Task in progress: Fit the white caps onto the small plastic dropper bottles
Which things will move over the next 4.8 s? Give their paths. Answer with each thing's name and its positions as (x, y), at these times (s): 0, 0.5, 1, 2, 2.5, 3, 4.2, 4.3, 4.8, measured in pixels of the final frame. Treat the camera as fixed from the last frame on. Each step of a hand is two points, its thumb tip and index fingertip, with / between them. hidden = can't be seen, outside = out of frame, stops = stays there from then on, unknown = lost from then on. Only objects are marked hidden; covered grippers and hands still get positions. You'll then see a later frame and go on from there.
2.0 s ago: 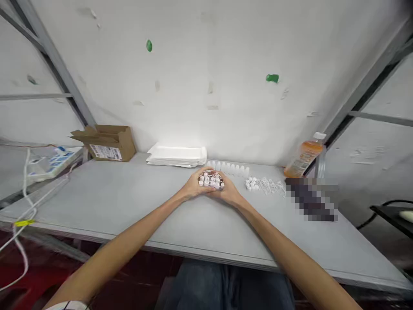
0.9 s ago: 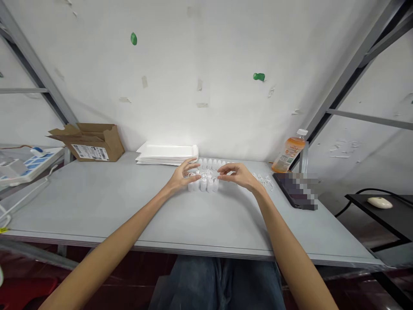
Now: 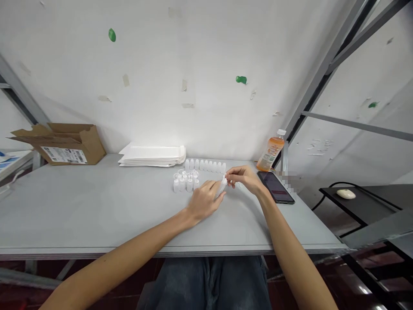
small plastic dropper bottle: (222, 185) (213, 190) (210, 188) (212, 189) (212, 189) (212, 188) (217, 188) (217, 187) (218, 185)
white bottle cap: (225, 179) (216, 184) (213, 181) (215, 182) (215, 182) (219, 175) hidden hidden hidden
left hand: (225, 192)/(224, 187) (220, 186)/(220, 190) (216, 179)/(216, 187) (216, 182)/(217, 187) (216, 182)/(215, 188) (216, 181)/(216, 186) (223, 187)/(217, 185) stops
right hand: (227, 178)/(227, 180) (219, 181)/(217, 184) (215, 176)/(213, 180) (225, 173)/(221, 171) (217, 177)/(215, 181) (221, 173)/(217, 174) (216, 181)/(219, 185) (217, 179)/(220, 184) (218, 179)/(223, 183)

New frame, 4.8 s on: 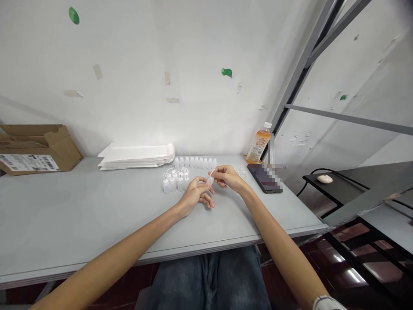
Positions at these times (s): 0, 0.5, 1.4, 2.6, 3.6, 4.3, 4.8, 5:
right hand: (209, 175)/(214, 178) (210, 174)/(214, 176) (211, 173)/(213, 176) (215, 178)/(211, 175) (226, 164)/(227, 162) (220, 182)/(224, 182) (222, 180)/(225, 176) (222, 179)/(226, 175)

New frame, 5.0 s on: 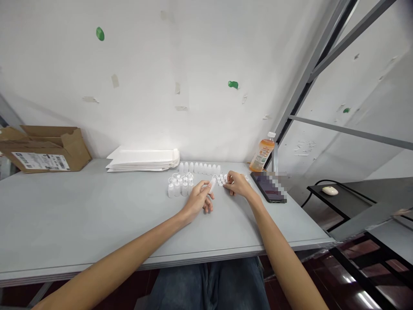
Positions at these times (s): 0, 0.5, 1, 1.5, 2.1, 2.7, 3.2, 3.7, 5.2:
small plastic dropper bottle: (212, 184) (215, 184) (214, 187) (218, 183) (220, 188) (220, 188) (221, 186) (216, 176) (172, 167)
left hand: (214, 184)/(214, 187) (214, 188)/(214, 186) (215, 188)/(216, 187) (219, 185)/(220, 192) (221, 189)/(223, 194) (220, 192)/(222, 190) (219, 190)/(221, 186) (215, 182)/(216, 175) (169, 165)/(169, 172)
right hand: (226, 186)/(229, 182) (221, 173)/(220, 178) (216, 180)/(216, 184) (221, 174)/(221, 182) (242, 161)/(241, 165) (242, 172)/(240, 172) (238, 166)/(236, 171) (222, 170)/(220, 170) (178, 167)/(179, 165)

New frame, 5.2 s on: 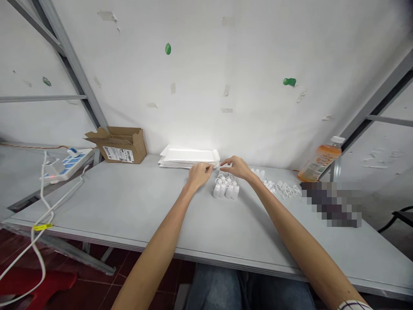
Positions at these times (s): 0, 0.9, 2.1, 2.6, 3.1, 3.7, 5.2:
small plastic dropper bottle: (215, 167) (224, 168) hidden hidden hidden hidden hidden
small plastic dropper bottle: hidden hidden (259, 188) (256, 194) (257, 196) (255, 195) (243, 173)
white bottle cap: hidden hidden (264, 183) (259, 189) (258, 188) hidden (249, 167)
left hand: (213, 166)/(212, 172) (214, 163)/(216, 166) (262, 191)/(260, 184) (264, 189)/(262, 198) (264, 187)/(262, 197) (262, 186)/(259, 195) (257, 172)/(253, 169)
right hand: (221, 168)/(221, 166) (237, 176)/(235, 179) (269, 179)/(267, 183) (260, 185)/(261, 189) (261, 185)/(258, 188) unknown

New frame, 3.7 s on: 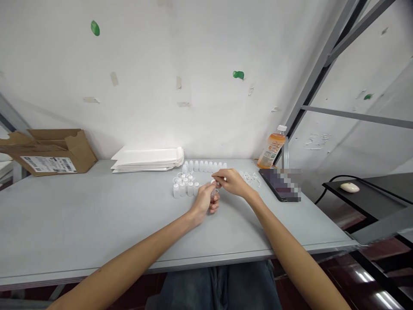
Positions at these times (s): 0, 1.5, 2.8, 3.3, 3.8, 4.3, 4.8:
small plastic dropper bottle: (214, 189) (198, 169) (213, 173) (210, 172) stops
left hand: (219, 180)/(218, 188) (209, 166)/(208, 164) (215, 177)/(217, 172) (212, 173)/(212, 176) (213, 174)/(212, 165) (212, 170)/(208, 170) (212, 172)/(210, 170)

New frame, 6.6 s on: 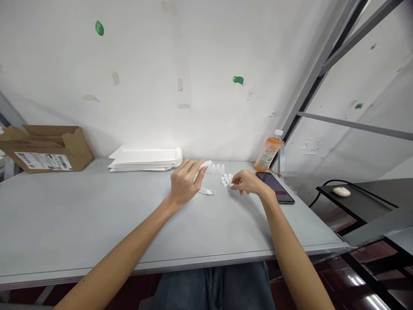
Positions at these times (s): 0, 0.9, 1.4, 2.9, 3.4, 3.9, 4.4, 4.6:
small plastic dropper bottle: (204, 166) (208, 168) (215, 177) (218, 180) (218, 182) (220, 185) stops
left hand: (205, 168)/(207, 162) (208, 171)/(210, 166) (214, 180)/(216, 174) (219, 181)/(222, 181) (219, 183)/(223, 184) (220, 188)/(223, 183) stops
right hand: (233, 188)/(234, 189) (231, 187)/(235, 191) (224, 172)/(218, 173) (227, 175)/(227, 179) (246, 160)/(245, 165) (249, 167)/(248, 169) (250, 173)/(251, 174) (250, 173)/(250, 175)

